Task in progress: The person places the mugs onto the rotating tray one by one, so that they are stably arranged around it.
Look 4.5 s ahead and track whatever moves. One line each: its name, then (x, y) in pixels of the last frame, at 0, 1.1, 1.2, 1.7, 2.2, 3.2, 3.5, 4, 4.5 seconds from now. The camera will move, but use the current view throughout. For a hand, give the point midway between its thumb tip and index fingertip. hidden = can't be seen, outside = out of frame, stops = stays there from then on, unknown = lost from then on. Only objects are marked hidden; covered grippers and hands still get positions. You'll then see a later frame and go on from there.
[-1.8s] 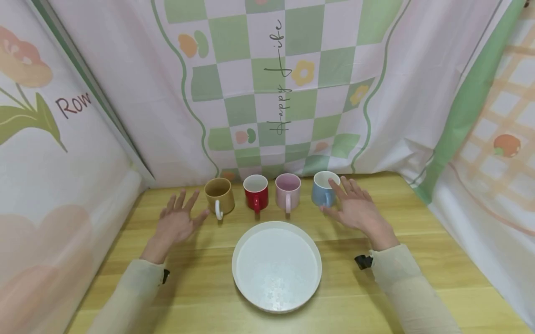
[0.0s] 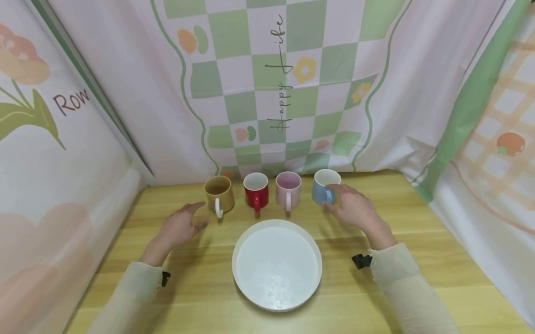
left hand: (217, 211) (226, 220) (227, 220) (231, 226) (234, 228) (238, 234) (239, 234) (242, 238) (245, 241)
right hand: (336, 194) (331, 196) (331, 196) (328, 196) (327, 196) (321, 199) (321, 199) (318, 200) (314, 201)

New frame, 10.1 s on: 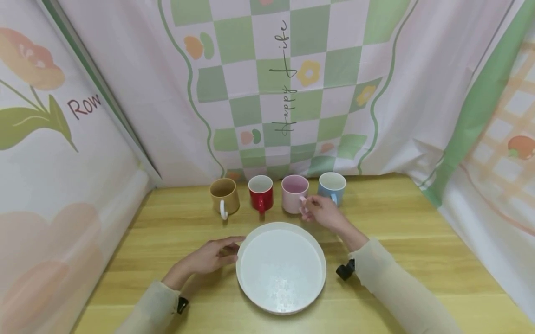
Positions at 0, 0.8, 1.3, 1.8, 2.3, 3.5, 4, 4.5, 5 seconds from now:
pink mug: (294, 194) (291, 198) (282, 206) (274, 215) (266, 224) (259, 240) stops
right hand: (314, 204) (313, 211) (307, 219) (300, 228) (294, 238) (289, 251) (288, 249) (290, 242) (290, 235)

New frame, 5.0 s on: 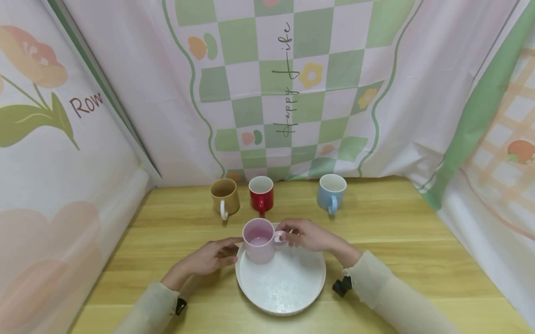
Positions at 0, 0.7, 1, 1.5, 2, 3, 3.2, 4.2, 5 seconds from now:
right hand: (290, 236) (289, 231) (291, 229) (304, 215) (313, 210) (329, 202) (332, 201) (345, 197) (349, 198)

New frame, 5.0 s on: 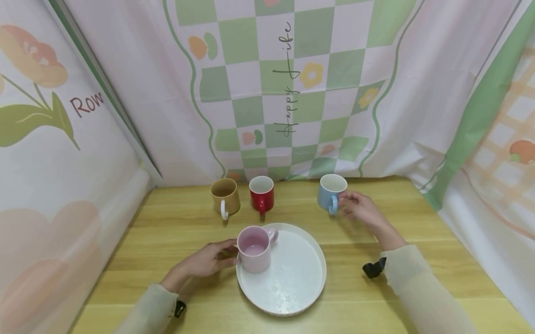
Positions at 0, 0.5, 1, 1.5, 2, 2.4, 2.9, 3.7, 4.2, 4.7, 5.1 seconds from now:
light blue mug: (333, 192) (333, 192) (333, 191) (333, 191) (332, 191) (332, 192) (331, 190) (320, 195) (314, 200) (309, 204) (304, 208)
right hand: (350, 198) (347, 201) (345, 202) (344, 203) (344, 203) (344, 203) (346, 203) (339, 208) (335, 213) (332, 219) (330, 225)

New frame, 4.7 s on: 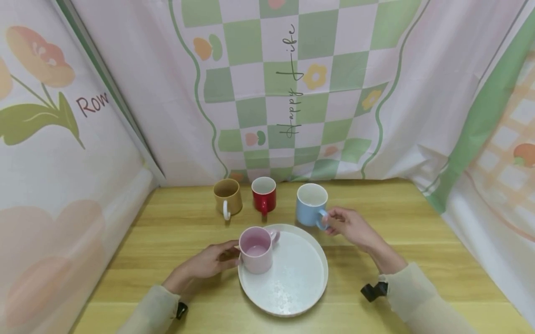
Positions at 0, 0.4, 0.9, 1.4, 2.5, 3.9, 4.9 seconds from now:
light blue mug: (312, 205) (307, 209) (303, 215) (300, 224) (293, 236) (287, 234) (287, 234)
right hand: (335, 221) (332, 226) (332, 233) (331, 241) (324, 251) (316, 246) (317, 239)

